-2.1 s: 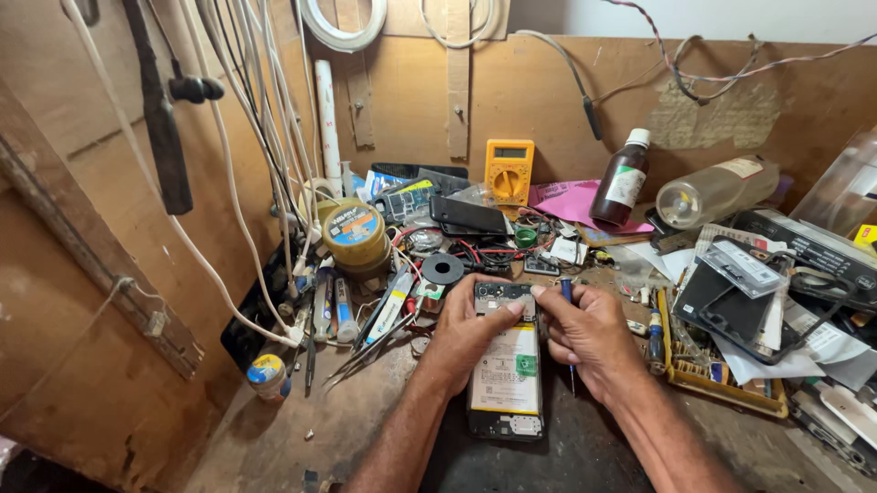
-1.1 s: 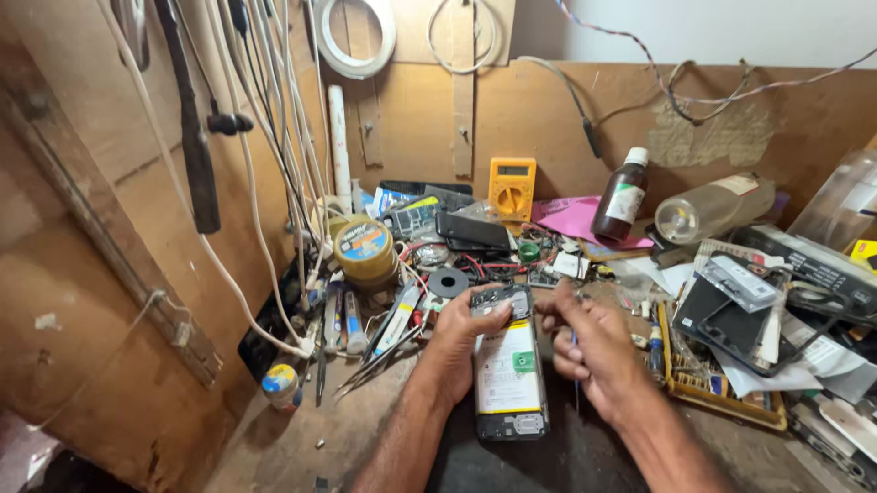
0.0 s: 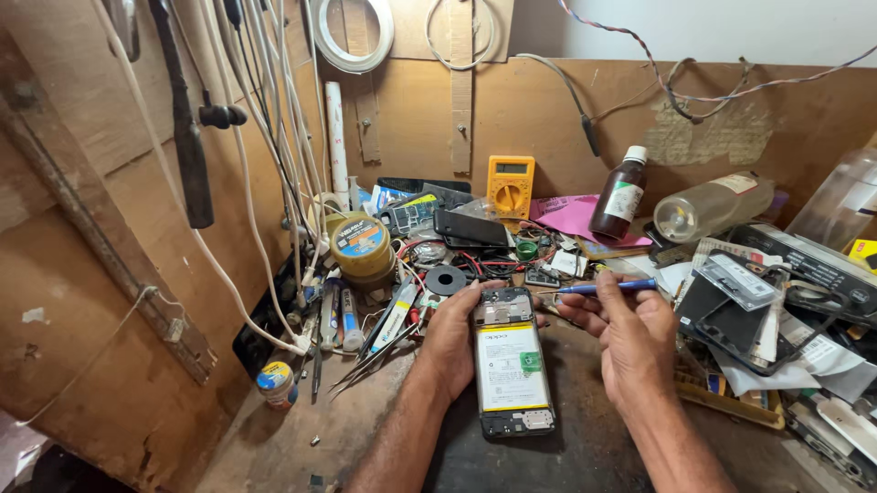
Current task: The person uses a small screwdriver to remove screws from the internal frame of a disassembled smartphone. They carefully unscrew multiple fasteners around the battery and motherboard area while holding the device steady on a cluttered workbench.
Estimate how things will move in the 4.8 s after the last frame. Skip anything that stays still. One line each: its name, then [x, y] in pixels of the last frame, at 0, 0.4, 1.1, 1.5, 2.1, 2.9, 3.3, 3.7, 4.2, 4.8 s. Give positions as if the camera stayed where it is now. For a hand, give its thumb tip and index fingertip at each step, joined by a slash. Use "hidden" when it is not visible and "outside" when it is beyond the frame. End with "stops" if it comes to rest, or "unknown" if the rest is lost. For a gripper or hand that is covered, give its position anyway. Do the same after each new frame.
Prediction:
opened smartphone with exposed battery: [511, 362] [511, 362] [511, 371] [514, 375] [513, 373] [522, 380] [524, 362] [527, 364] [531, 368] [533, 371]
small blue screwdriver: [593, 288] [591, 288] [576, 295] [605, 289] [579, 293] [595, 288] [588, 287] [578, 287] [611, 280] [578, 298]
left hand: [479, 282]/[511, 284] [478, 286]/[510, 285] [488, 282]/[521, 289] [516, 312]/[509, 296] [512, 316]/[517, 293] [511, 339]/[520, 305] [502, 318]/[502, 291] [507, 311]/[517, 301] [511, 315]/[523, 304] [516, 315]/[524, 307]
right hand: [606, 274]/[599, 281] [601, 273]/[587, 285] [587, 282]/[578, 292] [616, 272]/[604, 281] [558, 293]/[554, 291] [570, 286]/[564, 285] [563, 291]/[605, 250] [558, 292]/[613, 237] [599, 280]/[646, 241] [550, 303]/[553, 312]

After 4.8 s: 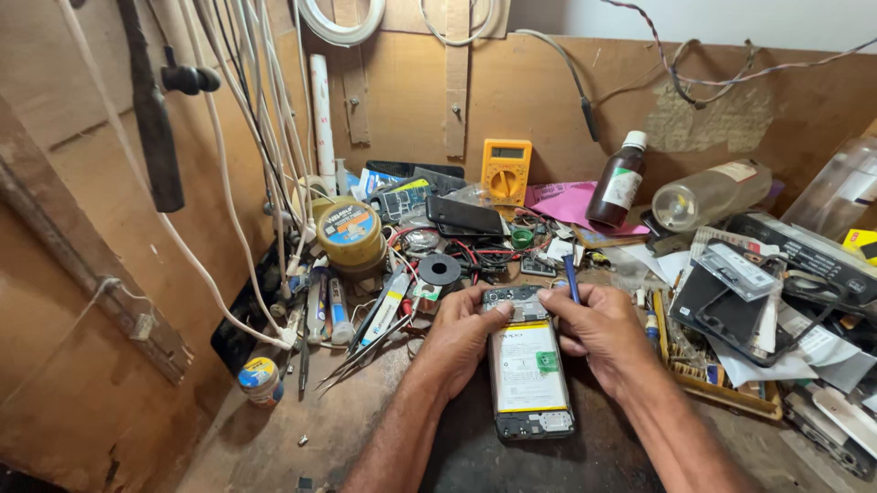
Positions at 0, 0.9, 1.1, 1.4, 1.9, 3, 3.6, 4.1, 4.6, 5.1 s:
opened smartphone with exposed battery: [526, 362] [532, 339] [530, 341] [531, 343] [541, 340] [544, 341] [543, 341] [552, 340] [557, 340] [518, 336]
small blue screwdriver: [573, 288] [551, 295] [544, 293] [540, 293] [535, 272] [548, 287] [550, 285] [548, 270] [552, 268] [602, 267]
left hand: [510, 305]/[517, 296] [484, 262]/[499, 252] [481, 264]/[495, 261] [481, 265]/[491, 265] [490, 268]/[504, 259] [490, 268]/[502, 261] [486, 265]/[509, 258] [507, 277]/[515, 256] [512, 278]/[518, 255] [515, 306]/[520, 289]
right hand: [544, 292]/[547, 301] [522, 310]/[534, 293] [516, 310]/[528, 287] [513, 308]/[524, 290] [510, 280]/[519, 281] [519, 296]/[518, 301] [522, 299]/[524, 304] [523, 277]/[521, 286] [526, 276]/[528, 284] [581, 267]/[576, 262]

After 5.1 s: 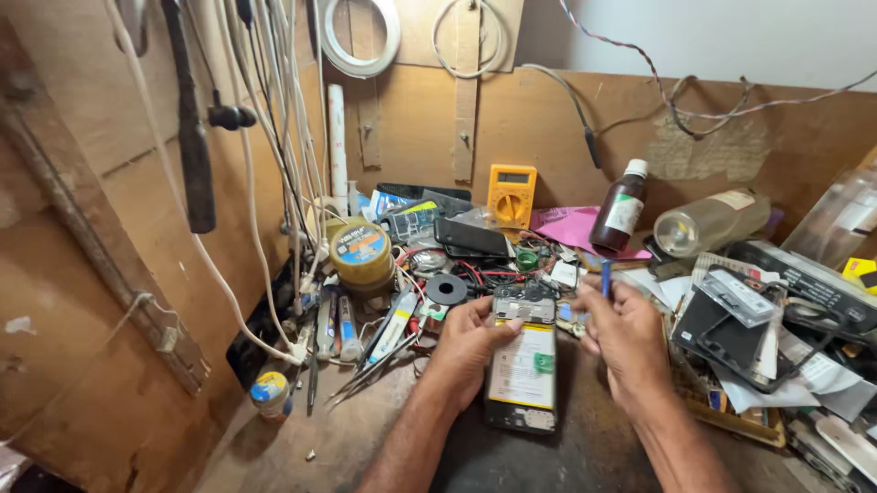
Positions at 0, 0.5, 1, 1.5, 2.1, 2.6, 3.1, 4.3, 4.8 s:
small blue screwdriver: [606, 290] [604, 287] [584, 286] [576, 285] [572, 280] [573, 281] [579, 279] [569, 273] [560, 268]
left hand: [519, 327]/[524, 310] [513, 341]/[513, 300] [519, 340]/[520, 294] [522, 342]/[523, 298] [525, 345]/[526, 302] [523, 345]/[527, 305] [526, 346]/[531, 302] [517, 339]/[520, 306] [518, 342]/[518, 309]
right hand: [584, 289]/[579, 285] [603, 282]/[617, 265] [580, 284]/[607, 253] [561, 286]/[591, 245] [556, 283]/[579, 236] [550, 291]/[578, 241] [556, 287]/[591, 233] [563, 270]/[590, 225] [537, 273]/[563, 228]

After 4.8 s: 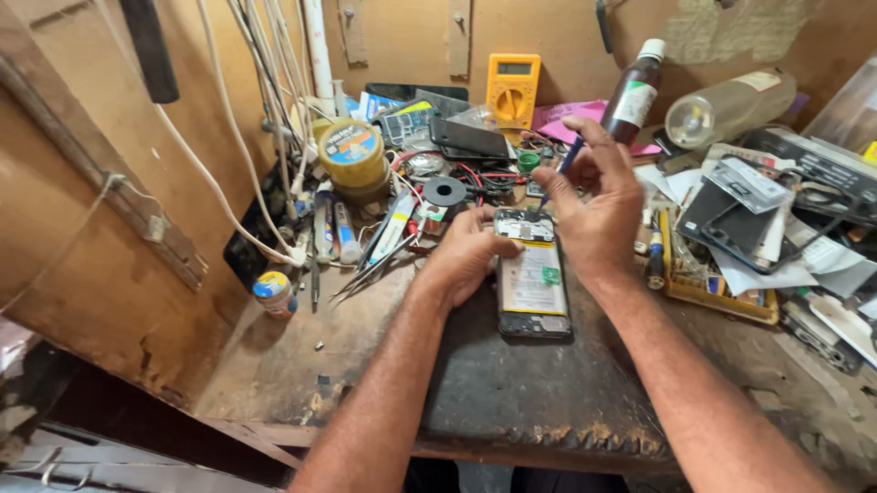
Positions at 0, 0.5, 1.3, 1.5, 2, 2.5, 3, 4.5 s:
small blue screwdriver: [563, 167] [565, 180] [566, 177] [573, 177] [562, 190] [559, 191] [572, 185] [564, 195]
right hand: [540, 174]/[568, 122] [560, 168]/[580, 120] [561, 177]/[587, 121] [565, 181]/[601, 120] [553, 196]/[585, 135] [549, 198]/[577, 141] [560, 189]/[596, 135] [557, 196]/[580, 146]

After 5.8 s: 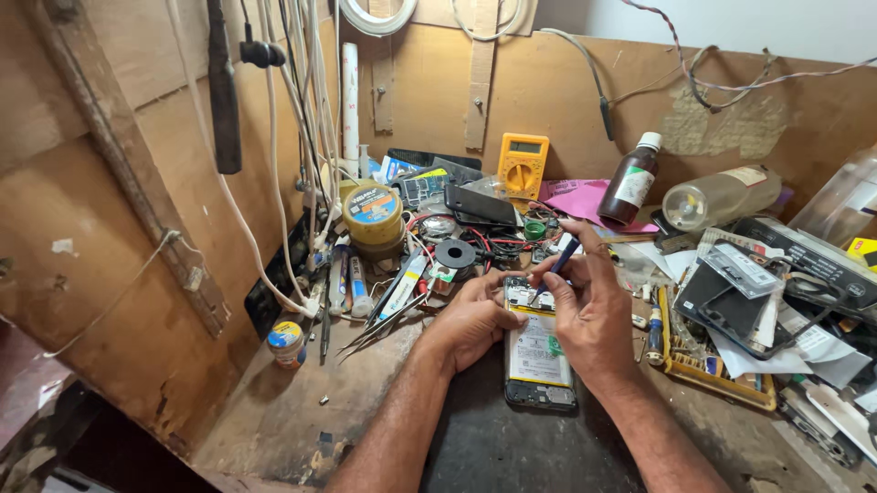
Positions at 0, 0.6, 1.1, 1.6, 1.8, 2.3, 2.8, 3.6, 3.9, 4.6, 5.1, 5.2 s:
small blue screwdriver: [555, 270] [554, 272] [561, 265] [557, 267] [558, 266] [561, 269] [560, 265] [561, 292] [554, 292] [541, 294] [604, 294] [614, 317]
right hand: [544, 276]/[566, 219] [539, 285]/[570, 223] [536, 277]/[575, 217] [553, 250]/[568, 216] [555, 259]/[568, 218] [557, 255]/[577, 211] [551, 268]/[573, 218] [543, 302]/[548, 290] [542, 304]/[546, 290] [548, 305]/[550, 290] [589, 301]/[598, 289] [599, 326]/[614, 322]

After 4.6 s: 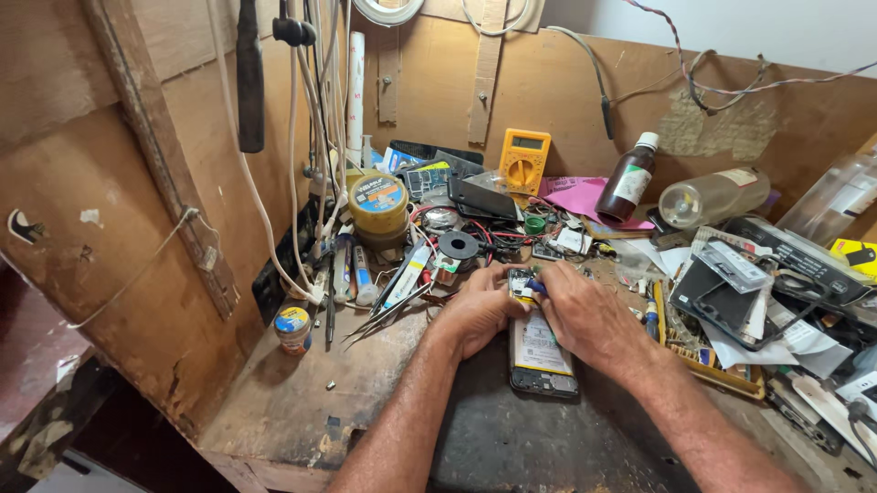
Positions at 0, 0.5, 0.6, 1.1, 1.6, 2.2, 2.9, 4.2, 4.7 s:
opened smartphone with exposed battery: [541, 333] [541, 333] [540, 334] [537, 336] [537, 338] [538, 337] [533, 342] [527, 346] [524, 346]
small blue screwdriver: [539, 288] [599, 289] [608, 312] [590, 281] [577, 282] [604, 292] [585, 300] stops
left hand: [527, 313]/[531, 267] [524, 311]/[533, 270] [523, 312]/[531, 270] [526, 298]/[527, 273] [524, 300]/[527, 272] [527, 298]/[532, 272] [531, 294]/[529, 277] [529, 293]/[526, 277] [525, 289]/[526, 276]
right hand: [546, 299]/[547, 284] [585, 296]/[593, 284] [594, 320]/[608, 317] [568, 284]/[573, 276] [544, 303]/[555, 280] [576, 273]/[567, 278] [554, 283]/[557, 288] [552, 288]/[555, 288] [558, 285]/[555, 289]

